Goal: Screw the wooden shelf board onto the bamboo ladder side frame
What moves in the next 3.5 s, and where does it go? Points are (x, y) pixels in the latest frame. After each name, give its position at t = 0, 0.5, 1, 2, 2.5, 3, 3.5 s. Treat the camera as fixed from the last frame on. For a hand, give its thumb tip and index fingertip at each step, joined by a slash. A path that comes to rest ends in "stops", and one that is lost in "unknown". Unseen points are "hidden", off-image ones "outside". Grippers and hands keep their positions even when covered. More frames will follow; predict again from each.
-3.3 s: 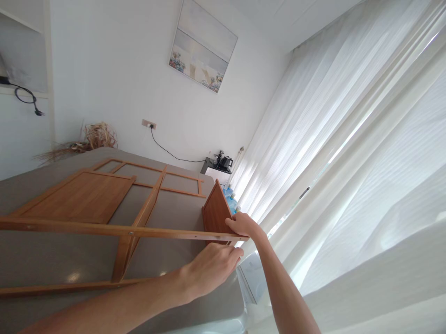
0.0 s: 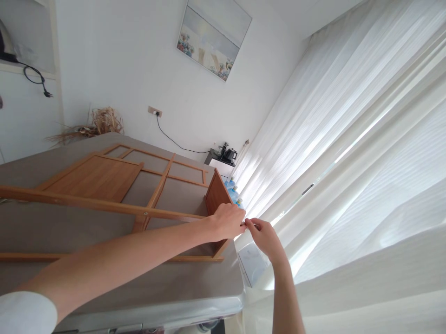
bamboo ladder side frame: (143, 212) (135, 245) (137, 238) (90, 214) (94, 220) (74, 214) (135, 243)
small metal screw: (243, 224) (254, 229) (245, 226) hidden hidden hidden (246, 229)
right hand: (247, 220)/(245, 230) (256, 230)/(254, 232) (245, 229)/(244, 231) unknown

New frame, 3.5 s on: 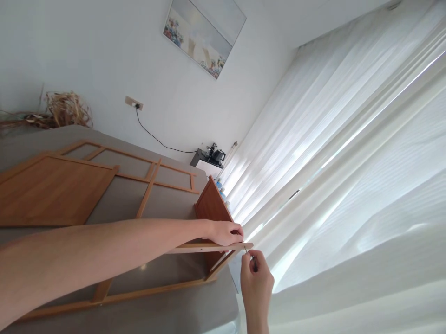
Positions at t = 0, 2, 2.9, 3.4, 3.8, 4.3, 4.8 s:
bamboo ladder side frame: (105, 288) (147, 289) (106, 287) (104, 289) (101, 293) stops

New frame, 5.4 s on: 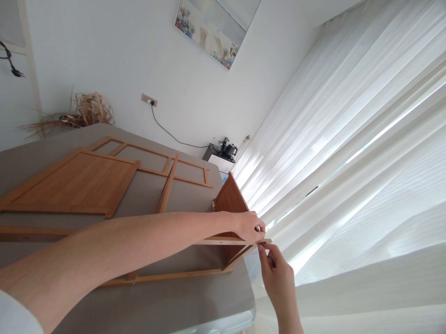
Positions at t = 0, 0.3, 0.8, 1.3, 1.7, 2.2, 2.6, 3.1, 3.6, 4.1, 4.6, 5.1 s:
small metal hex key: hidden hidden hidden hidden hidden hidden hidden (270, 261) (267, 255) (266, 252) stops
left hand: (263, 239)/(262, 240) (263, 238)/(262, 239) (262, 244)/(266, 245) (264, 249)/(268, 246) (265, 251)/(264, 238) (261, 254)/(267, 246) (261, 249)/(265, 248) stops
right hand: (260, 248)/(260, 252) (262, 250)/(260, 252) (261, 250)/(261, 253) (263, 249)/(261, 252) (263, 249)/(260, 249) (262, 249)/(260, 252) (263, 251)/(260, 253) (273, 258)/(269, 253) (275, 260)/(274, 260) (269, 258)/(267, 257) (268, 259)/(267, 253) (268, 254)/(266, 256)

